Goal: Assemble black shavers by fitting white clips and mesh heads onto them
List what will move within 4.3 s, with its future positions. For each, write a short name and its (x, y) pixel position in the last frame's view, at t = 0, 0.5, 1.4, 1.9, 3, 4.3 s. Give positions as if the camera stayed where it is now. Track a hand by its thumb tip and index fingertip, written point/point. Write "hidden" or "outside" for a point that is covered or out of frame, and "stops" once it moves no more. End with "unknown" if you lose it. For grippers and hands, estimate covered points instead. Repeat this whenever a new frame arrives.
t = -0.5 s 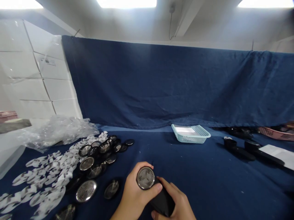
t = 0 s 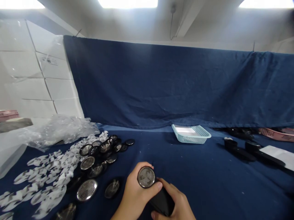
black shaver with mesh head: (158, 194) (157, 195) (156, 183) (165, 179) (168, 182) (161, 181)
left hand: (160, 183)/(152, 169) (157, 186)/(153, 169) (150, 167)/(154, 161) (162, 179)/(161, 163) (161, 181)/(155, 164) (161, 180)/(158, 164)
right hand: (159, 215)/(157, 179) (159, 219)/(155, 179) (158, 205)/(151, 185) (166, 180)/(161, 201) (171, 174)/(164, 207) (154, 207)/(157, 176)

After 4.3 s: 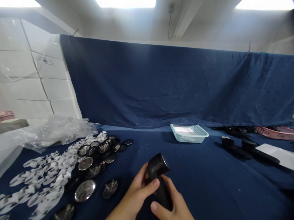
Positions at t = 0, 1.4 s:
black shaver with mesh head: (159, 180) (157, 191)
left hand: (159, 179)/(156, 164) (154, 170)/(169, 197)
right hand: (152, 206)/(155, 176) (166, 177)/(168, 165)

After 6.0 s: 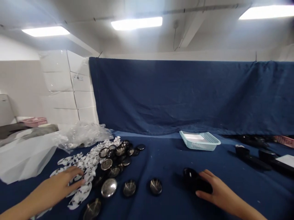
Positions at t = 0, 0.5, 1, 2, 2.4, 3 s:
black shaver body: (197, 182) (197, 182) (197, 188) (195, 195) (192, 193) (193, 195)
left hand: (72, 156)/(77, 170) (90, 185)/(92, 177) unknown
right hand: (199, 190)/(196, 180) (198, 182)/(196, 170) (194, 177)/(191, 165) (193, 198)/(188, 173) stops

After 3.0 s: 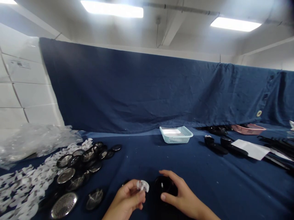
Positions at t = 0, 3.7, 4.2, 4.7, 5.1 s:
black shaver body: (163, 194) (163, 194) (167, 197) (168, 199) (165, 199)
white plastic clip: (143, 186) (240, 159) stops
white plastic clip: hidden hidden hidden (75, 178) (159, 178)
left hand: (146, 192)/(144, 190) (100, 194)/(103, 181) unknown
right hand: (163, 197)/(161, 173) (177, 199)/(172, 166) (168, 203)/(163, 176) (169, 203)/(164, 175) (168, 173)/(164, 166)

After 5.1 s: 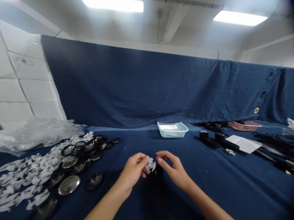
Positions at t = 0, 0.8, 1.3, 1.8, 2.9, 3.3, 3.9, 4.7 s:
black shaver body: (156, 183) (156, 183) (156, 186) (158, 186) (158, 190) (157, 189) (153, 188) (153, 189)
white plastic clip: (151, 164) (155, 163) (159, 162) (157, 166) (156, 169) (154, 169) stops
left hand: (150, 156)/(150, 162) (148, 165)/(155, 163) (150, 169)/(153, 156) (152, 168)/(155, 163) (151, 173)/(158, 165) (151, 175)/(157, 165) (151, 166)/(156, 165) (152, 162)/(154, 161)
right hand: (158, 160)/(156, 155) (159, 166)/(155, 157) (159, 168)/(159, 152) (158, 168)/(156, 157) (162, 179)/(159, 170) (162, 178)/(156, 171) (161, 179)/(153, 170) (158, 179)/(153, 171)

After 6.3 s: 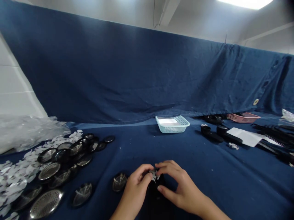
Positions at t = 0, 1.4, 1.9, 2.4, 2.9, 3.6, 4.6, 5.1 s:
black shaver body: (153, 198) (154, 196) (153, 196) (153, 193) (154, 190) (157, 190) stops
left hand: (151, 174)/(155, 171) (150, 171)/(152, 168) (150, 170)/(152, 168) (151, 170)/(152, 168) (150, 168)/(151, 167) (151, 168)/(152, 164) (153, 171)/(154, 166) (153, 171)/(154, 169)
right hand: (162, 190)/(156, 178) (161, 190)/(157, 174) (160, 190)/(156, 175) (161, 191)/(157, 180) (158, 197)/(152, 180) (158, 184)/(155, 174) (159, 180)/(156, 173) (163, 173)/(161, 176)

